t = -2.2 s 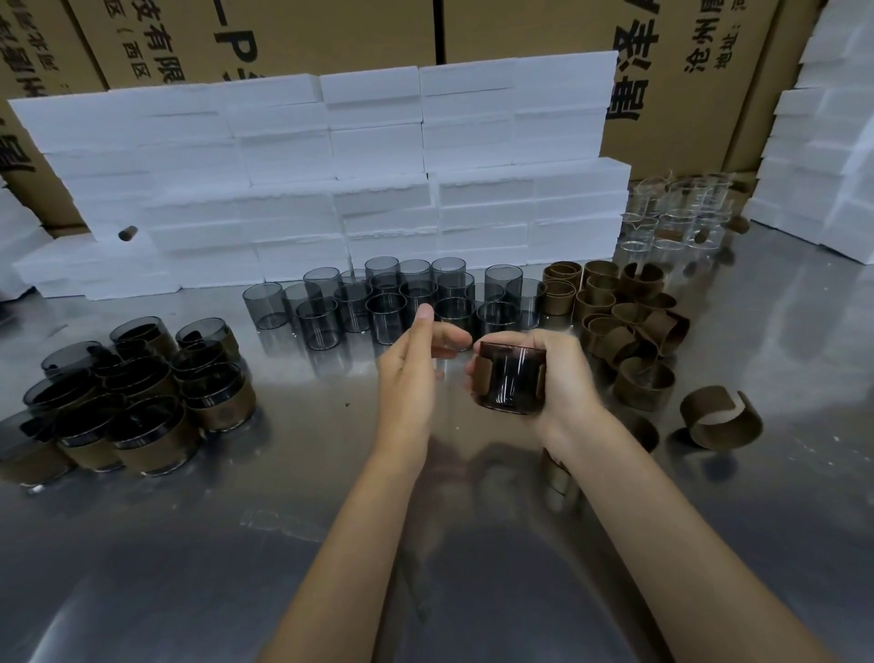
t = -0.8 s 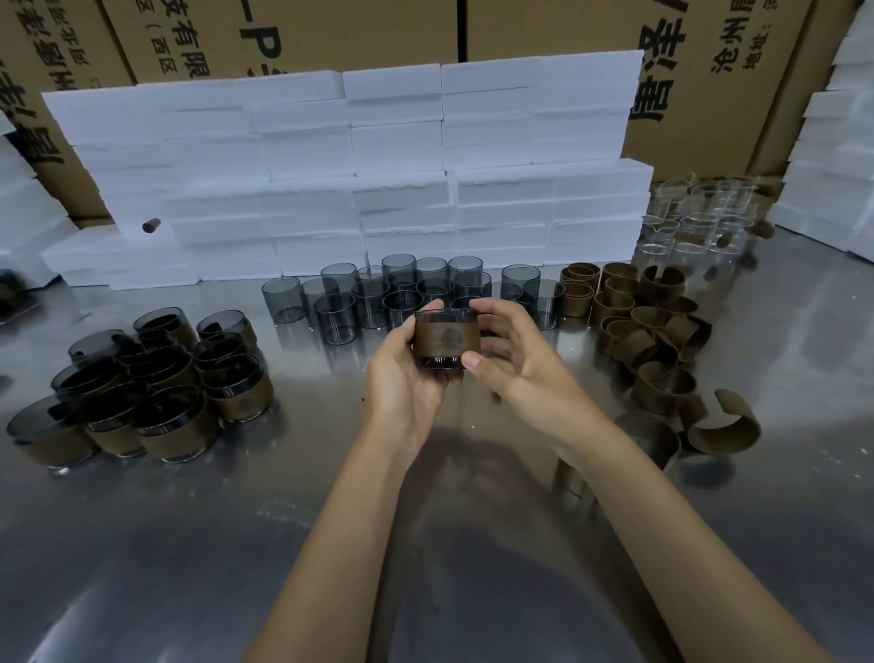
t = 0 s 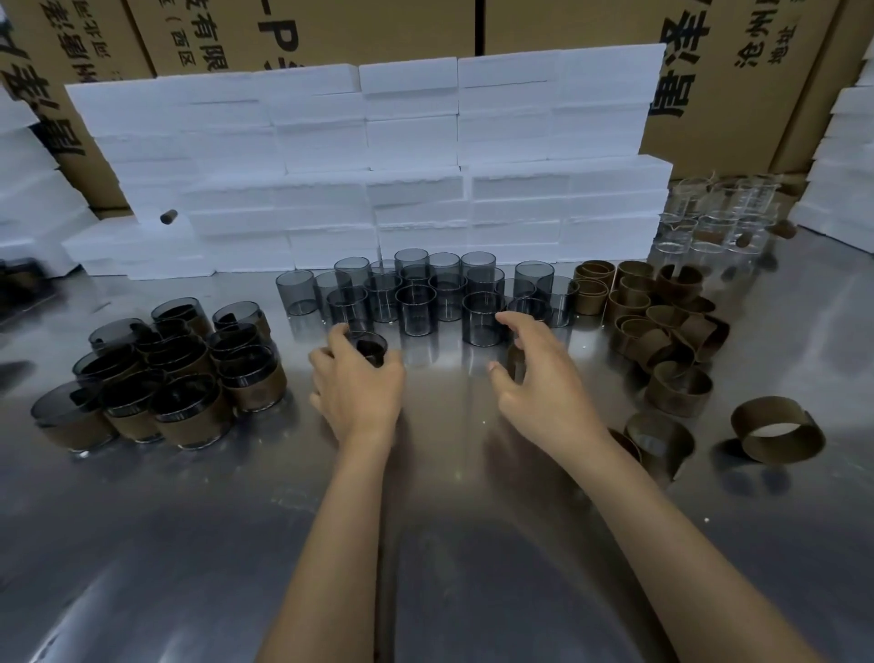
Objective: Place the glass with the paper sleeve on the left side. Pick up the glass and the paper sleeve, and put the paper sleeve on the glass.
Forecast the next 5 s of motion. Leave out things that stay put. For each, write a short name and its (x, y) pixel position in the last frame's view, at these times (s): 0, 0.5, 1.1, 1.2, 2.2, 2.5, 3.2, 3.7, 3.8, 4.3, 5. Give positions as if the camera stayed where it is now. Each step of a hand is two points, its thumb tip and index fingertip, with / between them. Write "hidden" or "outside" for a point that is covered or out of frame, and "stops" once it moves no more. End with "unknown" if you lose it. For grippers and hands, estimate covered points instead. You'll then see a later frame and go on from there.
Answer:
smoky glass with brown paper sleeve: (365, 355) (291, 352) stops
smoky gray glass: (350, 309) (350, 309) (350, 309) (350, 309) (514, 313) (506, 332) (494, 330) (492, 344) (494, 344) (483, 333) (494, 343)
left hand: (387, 348)/(342, 325) (422, 352)/(420, 326) (357, 347)/(327, 313) (363, 339)/(340, 295) (517, 305)/(499, 300) (500, 324)/(497, 330) (475, 306)/(487, 311) (476, 291)/(516, 316) (474, 290)/(498, 317) (442, 308)/(470, 326) (466, 293)/(473, 319)
right hand: (489, 361)/(497, 310) (494, 375)/(491, 342) (505, 378)/(500, 358) (505, 379)/(500, 360) (531, 281)/(505, 293) (512, 287)/(477, 324) (523, 312)/(505, 322) (511, 309)/(485, 330) (522, 308)/(492, 337) (501, 303)/(476, 331) (519, 307)/(467, 338)

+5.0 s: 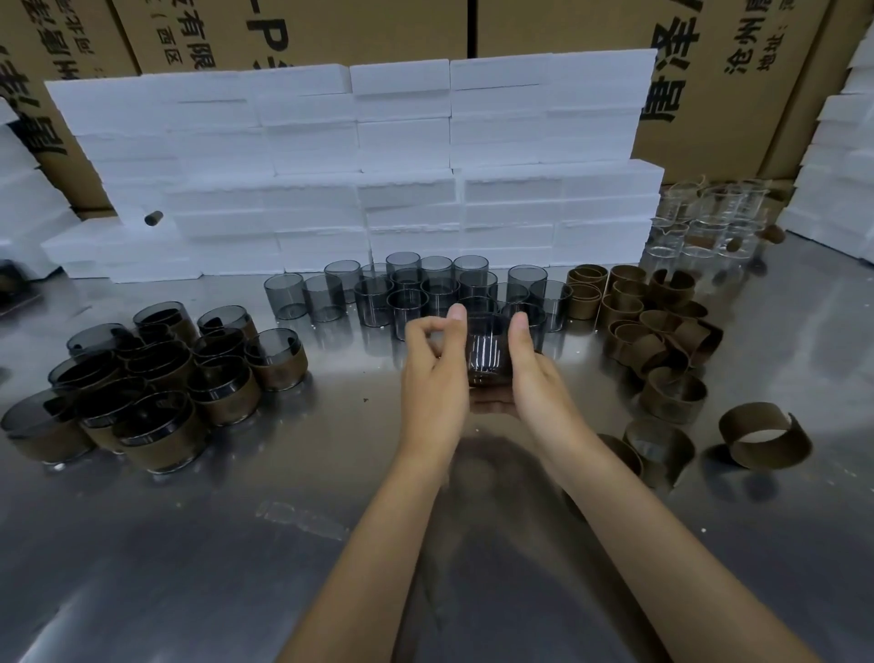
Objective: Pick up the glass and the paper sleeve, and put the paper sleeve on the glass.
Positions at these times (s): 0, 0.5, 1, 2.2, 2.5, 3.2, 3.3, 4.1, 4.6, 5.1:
smoky gray glass: (488, 350) (477, 350) (491, 346) (487, 334) (475, 352) (505, 331) (499, 333) (481, 340) (461, 350) (449, 355)
left hand: (459, 298)/(467, 325) (463, 299)/(507, 328) (461, 299)/(485, 339) (529, 357)/(483, 307) (467, 315)/(464, 320) (513, 367)/(491, 305) (520, 366)/(485, 306) (477, 324)/(469, 321) (456, 326)/(454, 326) (447, 333)/(443, 326)
right hand: (513, 312)/(460, 344) (465, 317)/(448, 327) (522, 312)/(472, 335) (520, 321)/(489, 329) (503, 333)/(474, 340) (531, 321)/(497, 330) (527, 319)/(491, 333) (503, 328)/(494, 339) (526, 374)/(521, 367) (518, 371)/(525, 392)

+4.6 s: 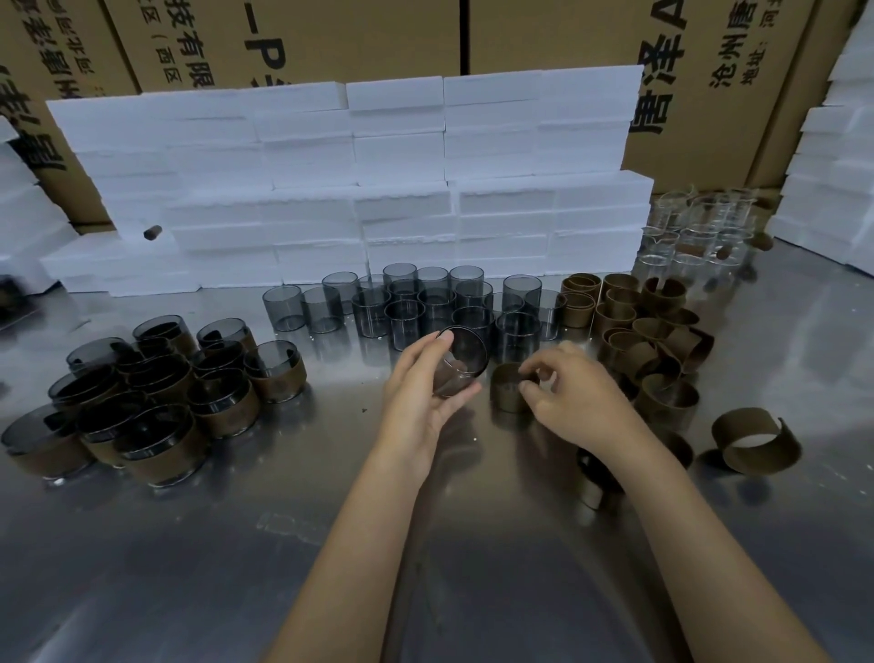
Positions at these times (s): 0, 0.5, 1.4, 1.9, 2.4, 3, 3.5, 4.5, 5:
smoky gray glass: (457, 360) (446, 365) (458, 358) (488, 369) (520, 366) (478, 374) (508, 414) (521, 409) (544, 385)
brown paper sleeve: (511, 388) (507, 393) (487, 350) (500, 376) (520, 375) (478, 381) (506, 401) (520, 409) (544, 385)
left hand: (452, 337)/(450, 336) (444, 343)/(439, 336) (497, 346)/(464, 331) (514, 353)/(498, 351) (536, 365)/(518, 346) (445, 328)/(477, 343) (489, 334)/(510, 372) (472, 321)/(499, 359) (501, 352)/(504, 348)
right hand: (522, 383)/(517, 376) (513, 380)/(521, 401) (508, 347)/(511, 356) (505, 312)/(474, 350) (550, 307)/(511, 341) (498, 331)/(481, 343) (499, 337)/(507, 375) (499, 357)/(479, 373) (549, 322)/(508, 354)

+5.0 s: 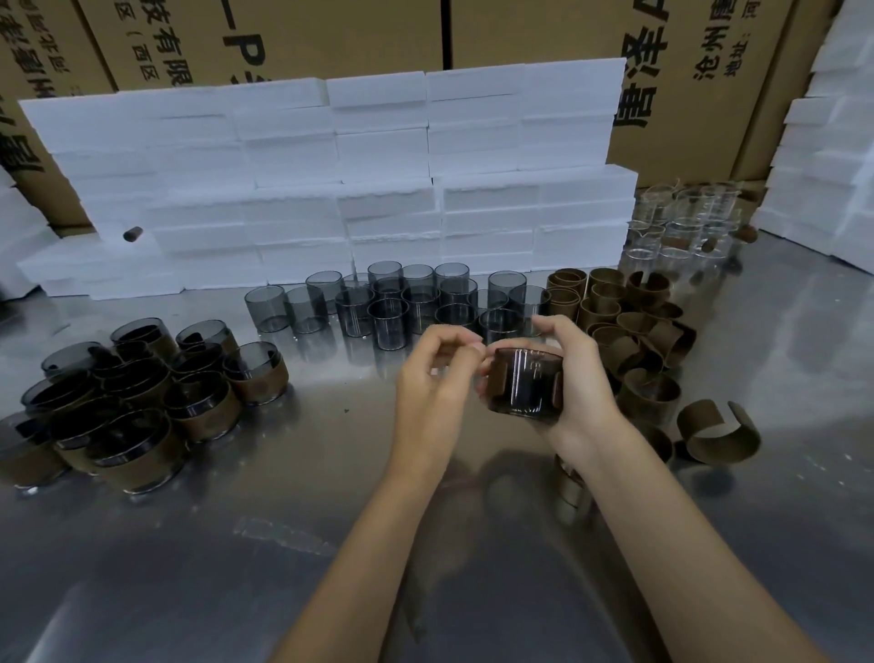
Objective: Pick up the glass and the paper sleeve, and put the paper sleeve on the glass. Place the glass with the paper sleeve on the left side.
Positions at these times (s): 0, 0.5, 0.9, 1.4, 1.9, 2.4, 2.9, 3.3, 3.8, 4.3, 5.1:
smoky gray glass: (524, 381) (463, 329) (451, 338) (341, 376) (246, 390) stops
brown paper sleeve: (524, 381) (463, 328) (452, 341) (342, 386) (248, 401) stops
smoky gray glass: (500, 325) (500, 325) (500, 325) (500, 325) (500, 325) (500, 325) (510, 332) (497, 341) (488, 343) (480, 344) (488, 341)
left hand: (479, 349)/(483, 346) (432, 331)/(441, 315) (463, 338)/(464, 331) (370, 377)/(309, 361) (378, 364)/(373, 340) (346, 368)/(327, 344) (499, 351)/(489, 319) (486, 332)/(470, 339) (469, 324)/(475, 335) (442, 327)/(443, 328) (493, 322)/(506, 354)
right hand: (529, 318)/(488, 351) (498, 342)/(486, 321) (477, 350)/(475, 322) (491, 358)/(476, 348) (502, 355)/(486, 346) (556, 351)/(538, 340) (569, 354)/(546, 345) (539, 339)/(523, 339) (482, 306)/(451, 334) (515, 321)/(482, 331) (514, 301)/(463, 339)

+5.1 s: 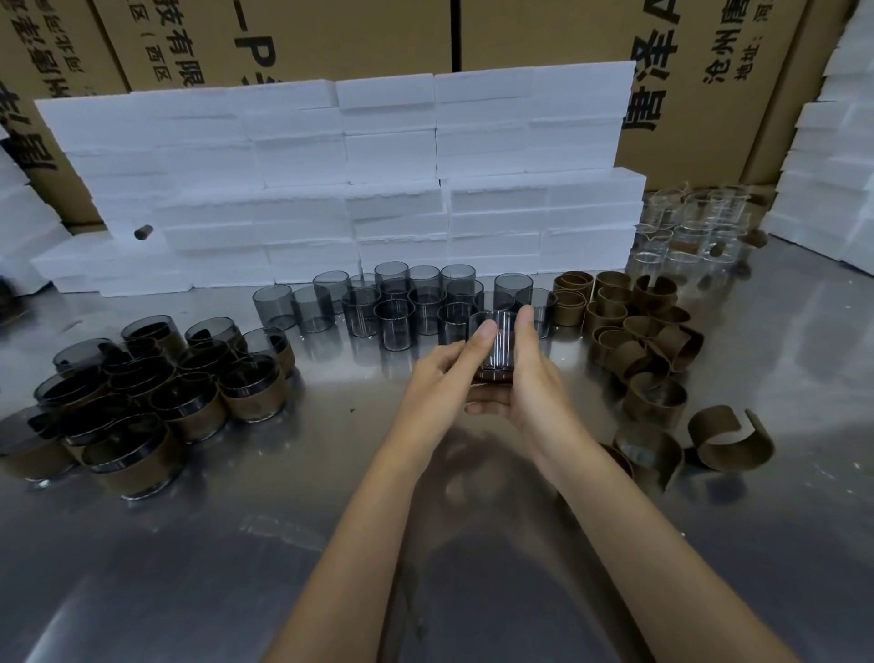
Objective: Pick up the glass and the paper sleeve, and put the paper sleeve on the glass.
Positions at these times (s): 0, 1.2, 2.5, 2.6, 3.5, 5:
smoky gray glass: (494, 344) (488, 351) (480, 352) (482, 351) (474, 355) (467, 350)
left hand: (498, 325)/(511, 357) (482, 318)/(497, 340) (468, 353)/(467, 321) (474, 364)/(471, 322) (443, 340)/(465, 320) (458, 322)/(468, 334)
right hand: (520, 305)/(468, 342) (512, 311)/(473, 332) (506, 328)/(472, 345) (507, 332)/(475, 348) (500, 340)/(477, 354) (508, 346)/(480, 336)

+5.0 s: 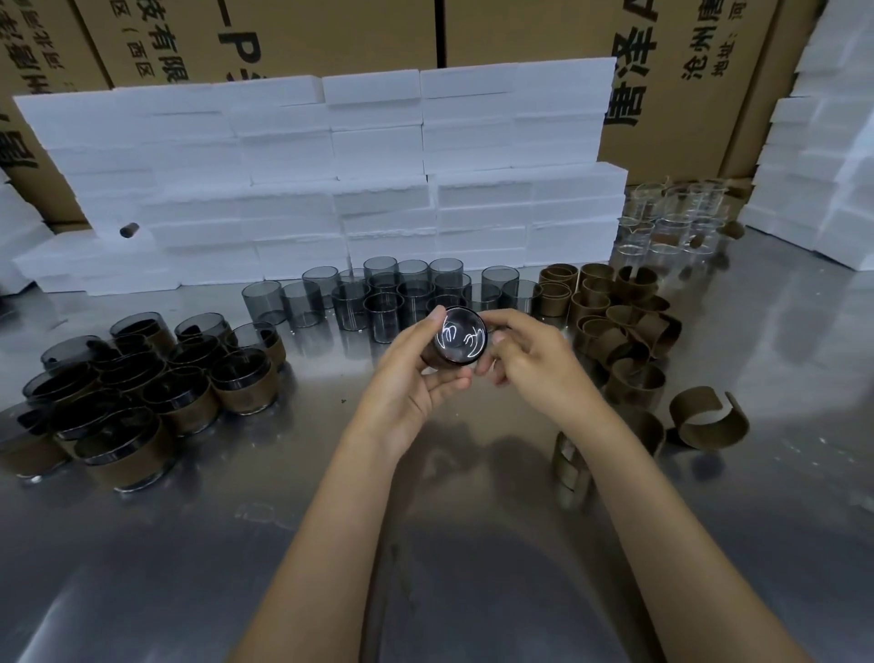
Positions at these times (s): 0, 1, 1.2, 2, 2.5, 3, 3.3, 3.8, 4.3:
smoky gray glass: (456, 338) (450, 341) (437, 332) (449, 332) (472, 332) (437, 372) (459, 395) stops
brown paper sleeve: (571, 462) (479, 338) (460, 327) (443, 334) (457, 339) (431, 380) (450, 405) (452, 388) (453, 382)
left hand: (447, 312)/(457, 325) (450, 302)/(450, 310) (463, 322)/(439, 298) (462, 319)/(455, 324) (456, 300)/(472, 330) (418, 321)/(435, 333) (447, 336)/(460, 355) (440, 332)/(429, 369) (441, 329)/(432, 371)
right hand: (496, 335)/(469, 325) (500, 327)/(495, 316) (475, 323)/(478, 312) (453, 278)/(445, 304) (494, 279)/(464, 313) (438, 335)/(426, 337) (457, 338)/(458, 351) (441, 335)/(455, 351) (443, 337)/(458, 348)

